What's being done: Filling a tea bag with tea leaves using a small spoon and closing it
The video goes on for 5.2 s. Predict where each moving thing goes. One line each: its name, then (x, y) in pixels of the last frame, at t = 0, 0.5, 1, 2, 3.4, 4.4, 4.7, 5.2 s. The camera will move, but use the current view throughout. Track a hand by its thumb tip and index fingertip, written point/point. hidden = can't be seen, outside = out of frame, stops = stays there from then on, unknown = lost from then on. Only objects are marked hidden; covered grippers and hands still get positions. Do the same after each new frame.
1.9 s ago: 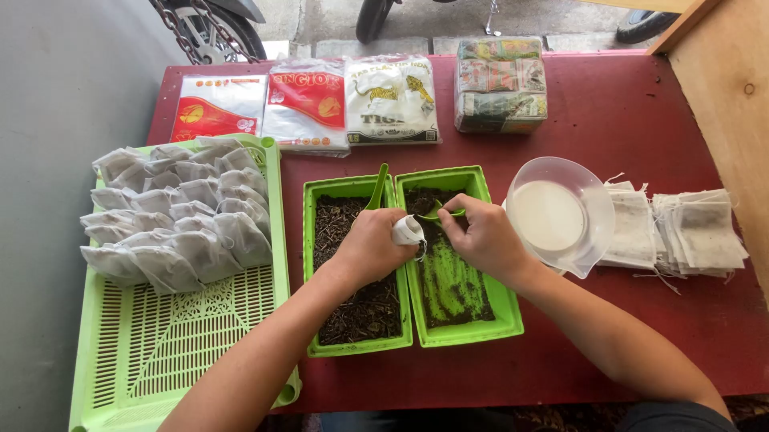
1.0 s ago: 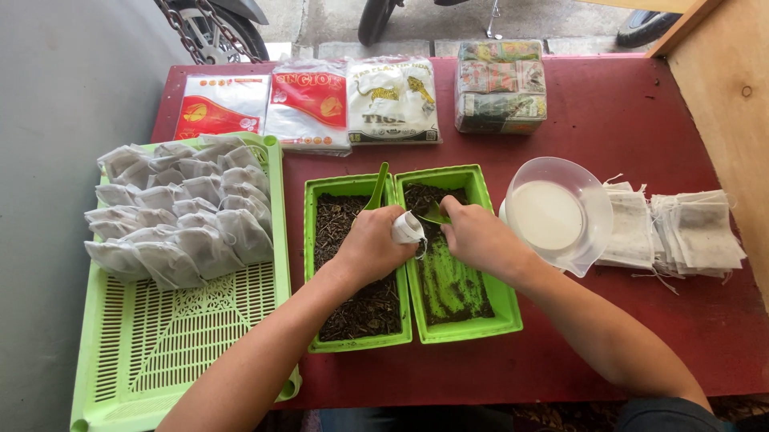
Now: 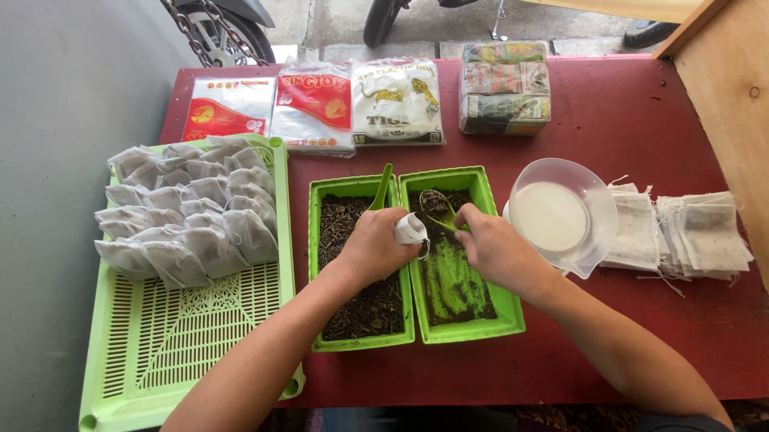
white drawstring tea bag: (411, 230) (410, 231) (411, 231) (415, 236) (398, 218) (405, 222) stops
green plastic spoon: (445, 216) (449, 203) (452, 206) (454, 220) (415, 212) (471, 200) (461, 224) (445, 249)
left hand: (417, 245)/(409, 231) (417, 244)/(410, 234) (416, 244)/(411, 231) (422, 252)/(420, 232) (420, 225)/(418, 207) (421, 234)/(421, 217) stops
right hand: (459, 233)/(458, 228) (469, 221)/(468, 208) (472, 216)/(468, 206) (471, 222)/(462, 211) (433, 245)/(419, 237) (492, 188)/(488, 184) (471, 220)/(474, 223) (442, 234)/(447, 244)

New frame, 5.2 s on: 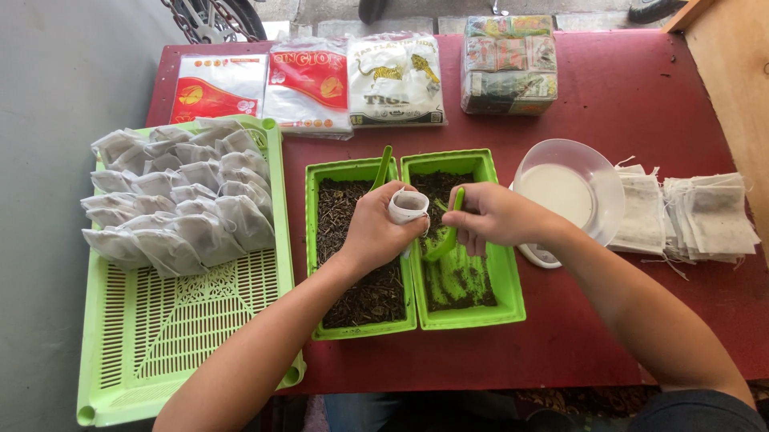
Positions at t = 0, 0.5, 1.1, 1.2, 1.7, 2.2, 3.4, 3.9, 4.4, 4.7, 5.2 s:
green plastic spoon: (447, 235) (449, 221) (446, 222) (445, 214) (444, 223) (446, 202) (439, 200) (435, 205) (456, 204) (469, 223) (458, 193)
right hand: (444, 220)/(449, 230) (448, 198)/(455, 214) (450, 200)/(456, 221) (451, 193)/(455, 212) (446, 210)/(457, 217) (451, 192)/(453, 196) (440, 229)/(440, 216) (451, 228)/(450, 217) (479, 216)/(479, 216) (497, 234)/(495, 235) (485, 206)/(478, 199)

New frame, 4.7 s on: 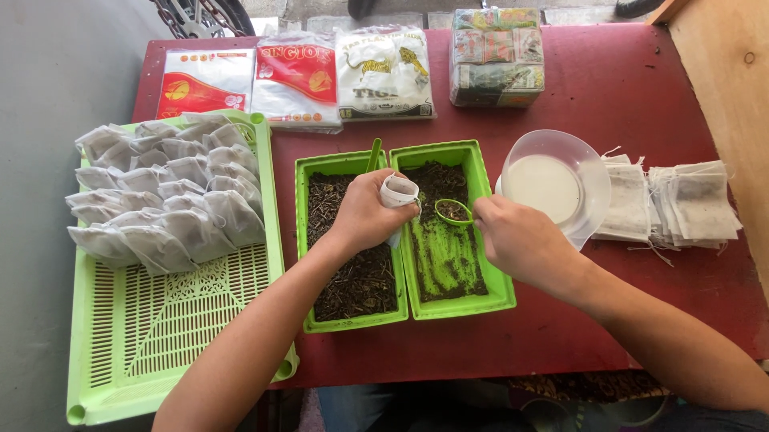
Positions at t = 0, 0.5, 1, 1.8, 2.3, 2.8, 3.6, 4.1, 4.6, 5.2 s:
white drawstring tea bag: (399, 192) (399, 191) (400, 193) (399, 194) (399, 193) (400, 195) (398, 194) (401, 197) (404, 208) (403, 209)
green plastic spoon: (458, 214) (446, 184) (437, 193) (440, 192) (442, 187) (442, 191) (461, 192) (460, 180) (446, 185) (435, 178)
left hand: (414, 209)/(413, 193) (414, 209)/(412, 194) (415, 209)/(413, 192) (414, 208)/(412, 192) (414, 209)/(413, 193) (415, 211)/(414, 194) (412, 210)/(413, 194) (414, 212)/(414, 194) (417, 222)/(417, 207) (427, 222)/(419, 211)
right hand: (485, 223)/(483, 224) (473, 196)/(466, 189) (451, 211)/(455, 217) (455, 214)/(464, 220) (462, 211)/(467, 222) (466, 208)/(466, 214) (486, 196)/(480, 180) (485, 184)/(479, 167) (468, 184)/(458, 174) (447, 164)/(447, 162)

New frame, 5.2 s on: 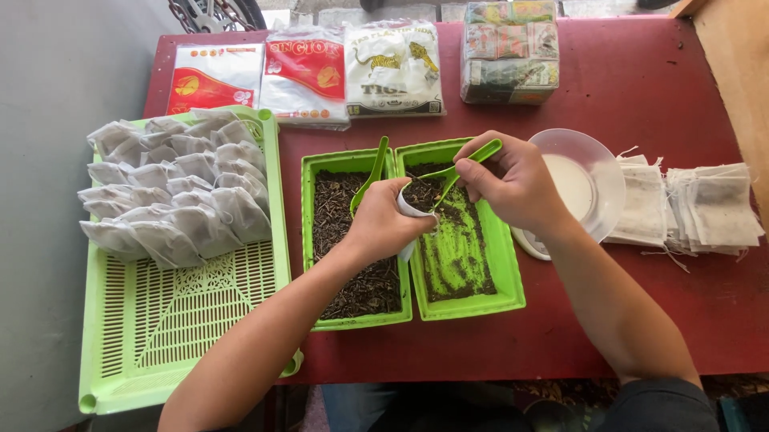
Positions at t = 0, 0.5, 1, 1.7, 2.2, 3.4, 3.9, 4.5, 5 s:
white drawstring tea bag: (411, 209) (407, 203) (411, 203) (403, 200) (404, 201) (398, 201) (397, 198) stops
green plastic spoon: (445, 179) (432, 180) (440, 193) (423, 191) (418, 189) (419, 191) (474, 169) (454, 185) (448, 181)
left hand: (435, 222)/(427, 211) (426, 213)/(423, 190) (440, 206)/(429, 193) (428, 202)/(413, 173) (423, 206)/(407, 164) (422, 202)/(411, 172) (422, 202)/(411, 176) (415, 202)/(406, 173) (415, 201)/(404, 172)
right hand: (457, 164)/(457, 162) (442, 172)/(448, 175) (443, 192)/(446, 191) (428, 197)/(430, 199) (430, 205)/(437, 207) (442, 207)/(436, 208) (490, 155)/(489, 155) (463, 176)/(461, 175) (470, 163)/(477, 151)

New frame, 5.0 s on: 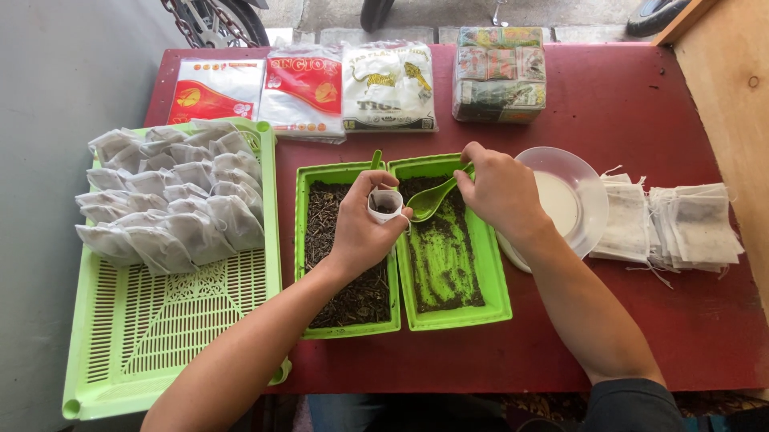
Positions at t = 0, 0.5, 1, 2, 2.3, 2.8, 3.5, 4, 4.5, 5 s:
white drawstring tea bag: (386, 206) (388, 210) (412, 217) (426, 213) (426, 216) (424, 212) (422, 204) (427, 196) (434, 196) (408, 188)
green plastic spoon: (439, 194) (464, 166) stops
left hand: (406, 213)/(395, 184) (411, 217)/(401, 186) (430, 238)/(417, 203) (440, 246)/(436, 226) (438, 240)/(426, 213) (433, 233)/(426, 219) (440, 235)/(430, 203) (429, 223)/(424, 203) (427, 229)/(415, 197) (409, 218)/(405, 195)
right hand: (460, 177)/(467, 166) (404, 228)/(397, 221) (441, 212)/(430, 214) (455, 200)/(447, 179) (453, 201)/(445, 173) (454, 195)/(444, 167) (428, 221)/(424, 211) (425, 220)/(423, 214) (429, 231)/(419, 206) (428, 204)/(432, 217)

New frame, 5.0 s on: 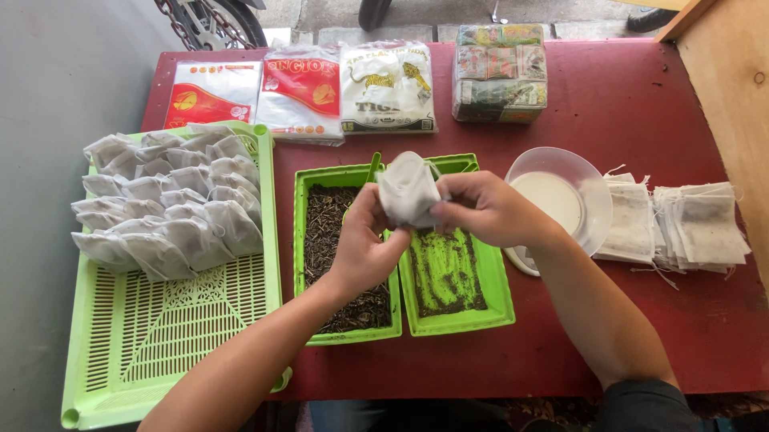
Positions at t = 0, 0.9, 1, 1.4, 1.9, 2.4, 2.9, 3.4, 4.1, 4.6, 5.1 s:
white drawstring tea bag: (408, 192) (403, 197) (404, 197) (411, 209) (426, 212) (520, 187) (494, 182) (487, 200) (529, 189) (565, 175) (558, 164)
left hand: (410, 223)/(406, 199) (425, 225)/(418, 215) (426, 223)/(417, 218) (421, 209)/(418, 212) (424, 206)/(423, 232) (504, 227)/(503, 213) (496, 204)/(489, 195) (512, 225)/(503, 209) (542, 190)/(532, 196) (545, 168)/(548, 156) (547, 157)/(546, 139)
right hand: (429, 209)/(433, 221) (429, 205)/(429, 202) (432, 205)/(432, 202) (427, 206)/(426, 205) (452, 172)/(440, 176) (528, 224)/(526, 180) (498, 217)/(498, 206) (510, 200)/(507, 201) (561, 176)/(552, 187) (579, 180)/(580, 175) (574, 171)/(587, 135)

